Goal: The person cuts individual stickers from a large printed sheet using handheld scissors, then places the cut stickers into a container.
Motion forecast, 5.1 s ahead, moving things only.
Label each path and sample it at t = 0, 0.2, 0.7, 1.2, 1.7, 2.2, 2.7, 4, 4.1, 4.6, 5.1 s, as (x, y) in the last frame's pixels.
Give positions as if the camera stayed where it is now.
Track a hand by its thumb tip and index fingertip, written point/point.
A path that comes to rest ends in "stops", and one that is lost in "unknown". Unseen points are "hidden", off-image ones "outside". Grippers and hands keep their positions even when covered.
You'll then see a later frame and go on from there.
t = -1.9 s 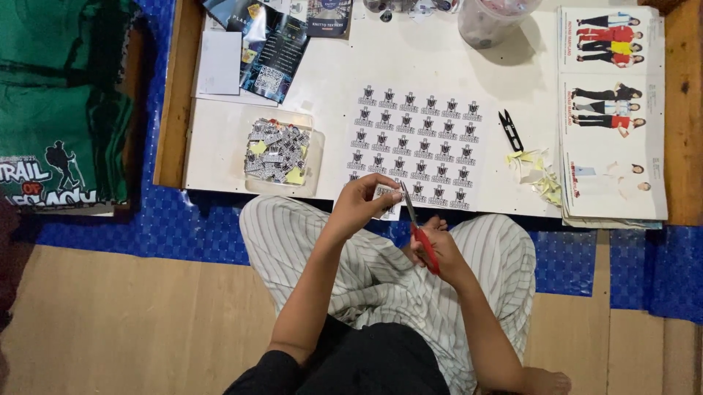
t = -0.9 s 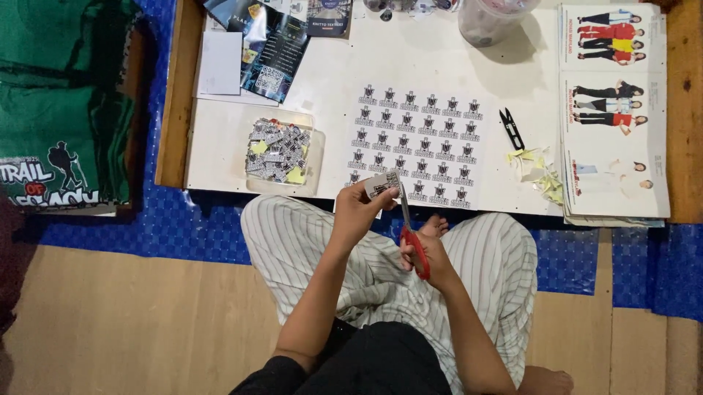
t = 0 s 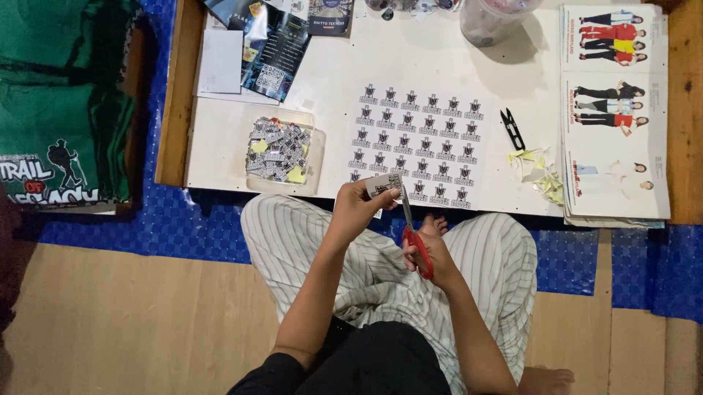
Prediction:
red-handled scissors: (411, 229) (411, 229) (410, 229) (409, 230) (412, 231) (410, 231) (410, 229) (464, 224) (463, 225) (462, 226) (480, 212)
small printed logo sticker: (383, 185) (384, 185) (384, 185) (387, 189) (392, 194) (392, 195) (387, 195) (413, 223) (413, 224) (412, 226) (402, 226)
left hand: (395, 194)/(392, 187) (395, 194)/(391, 187) (394, 196)/(391, 190) (396, 200)/(393, 196) (399, 204)/(397, 200) (398, 204)/(397, 200) (394, 204)/(393, 201) (416, 234)/(416, 224) (415, 233)/(416, 224) (416, 234)/(414, 230) (403, 235)/(403, 231)
right hand: (404, 248)/(406, 253) (404, 246)/(408, 254) (403, 250)/(406, 255) (401, 246)/(404, 255) (404, 242)/(405, 252) (403, 244)/(404, 251) (403, 248)/(406, 252) (429, 233)/(440, 229) (430, 235)/(440, 231) (426, 238)/(438, 233) (447, 218)/(459, 219)

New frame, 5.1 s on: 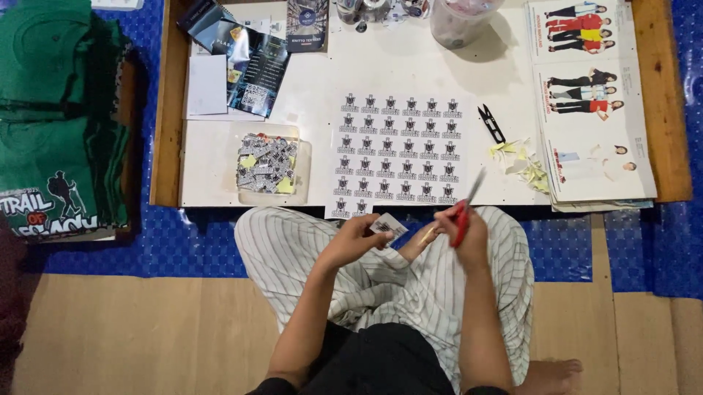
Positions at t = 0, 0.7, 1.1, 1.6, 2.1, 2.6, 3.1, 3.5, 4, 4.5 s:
red-handled scissors: (465, 208) (526, 194) (411, 221) (428, 210) (430, 214) (396, 236) stops
small printed logo sticker: (388, 228) (382, 223) (385, 221) (393, 217) (392, 210) (371, 197) (374, 205) stops
left hand: (390, 237)/(389, 233) (385, 232)/(383, 227) (387, 227)/(387, 224) (390, 231)/(387, 221) (388, 223)/(375, 215) (373, 208)/(369, 206) (377, 215)/(370, 214) (386, 212)/(381, 206) stops
right hand: (434, 218)/(446, 217) (505, 183)/(516, 185) (391, 232)/(400, 224) (401, 222)/(410, 220) (405, 223)/(410, 218) (383, 248)/(381, 254) (391, 245)/(386, 250) (389, 246)/(387, 255) (389, 249)/(391, 262) (385, 246)/(386, 259)

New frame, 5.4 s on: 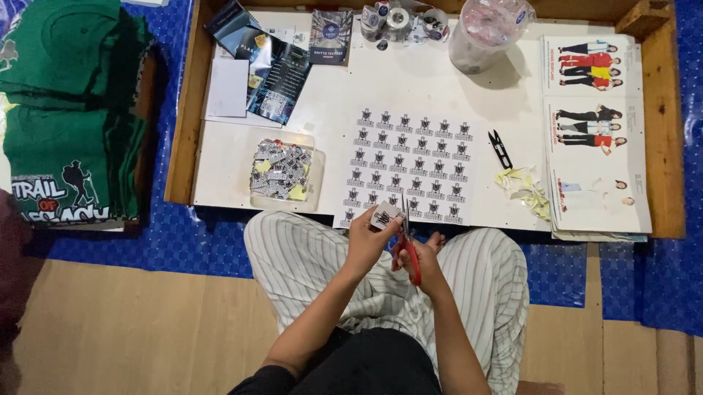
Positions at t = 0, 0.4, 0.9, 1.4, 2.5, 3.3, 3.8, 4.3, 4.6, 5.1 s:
left hand: (399, 221)/(394, 215) (404, 220)/(397, 214) (396, 221)/(385, 206) (393, 218)/(381, 202) (398, 214)/(381, 202) (396, 214)/(379, 203) (402, 213)/(386, 209) (399, 212)/(383, 204) (397, 211)/(379, 194) (395, 214)/(394, 197)

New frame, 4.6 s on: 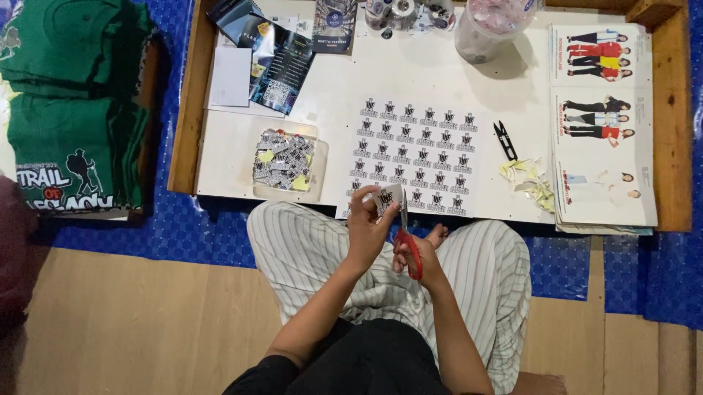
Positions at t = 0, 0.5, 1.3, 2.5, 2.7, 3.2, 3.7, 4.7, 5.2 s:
left hand: (400, 204)/(381, 187) (398, 207)/(397, 189) (398, 208)/(406, 185) (402, 208)/(412, 185) (403, 204)/(407, 184) (407, 205)/(399, 186) (406, 204)/(398, 186) (403, 203)/(400, 183) (401, 203)/(408, 181)

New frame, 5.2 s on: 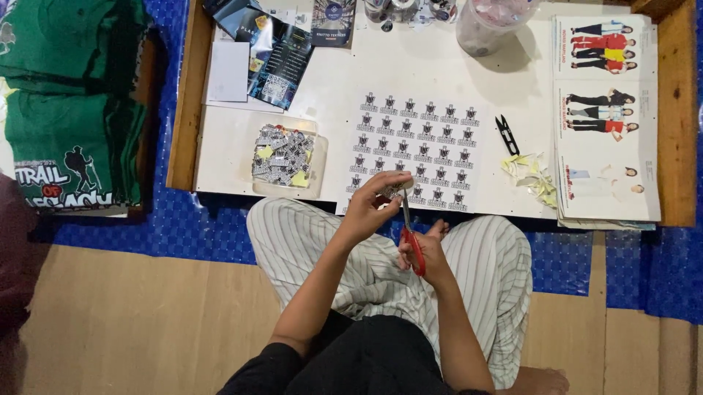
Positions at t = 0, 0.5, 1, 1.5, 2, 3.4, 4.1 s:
left hand: (401, 198)/(409, 176) (401, 204)/(415, 181) (400, 204)/(415, 184) (400, 205)/(416, 186) (400, 204)/(416, 185) (396, 205)/(420, 192) (407, 200)/(421, 177)

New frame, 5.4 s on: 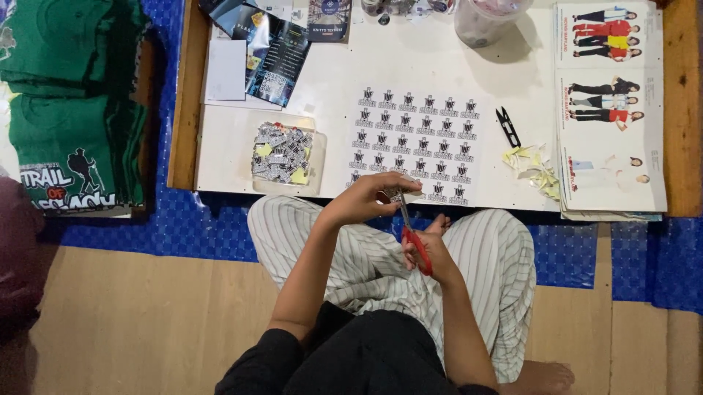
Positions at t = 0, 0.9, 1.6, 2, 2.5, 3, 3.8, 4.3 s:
small printed logo sticker: (395, 192) (401, 187) (406, 177) (404, 184) (401, 187) (403, 178) (408, 178) (408, 175)
left hand: (399, 206)/(418, 186) (407, 202)/(419, 170) (403, 196)/(402, 179) (403, 202)/(410, 176) (394, 202)/(400, 177) (400, 192)/(395, 170) (396, 188)/(394, 187) (398, 188)/(397, 176)
right hand: (402, 245)/(408, 259) (409, 244)/(401, 248) (407, 244)/(401, 247) (404, 244)/(402, 247) (397, 242)/(401, 253) (395, 234)/(400, 245) stops

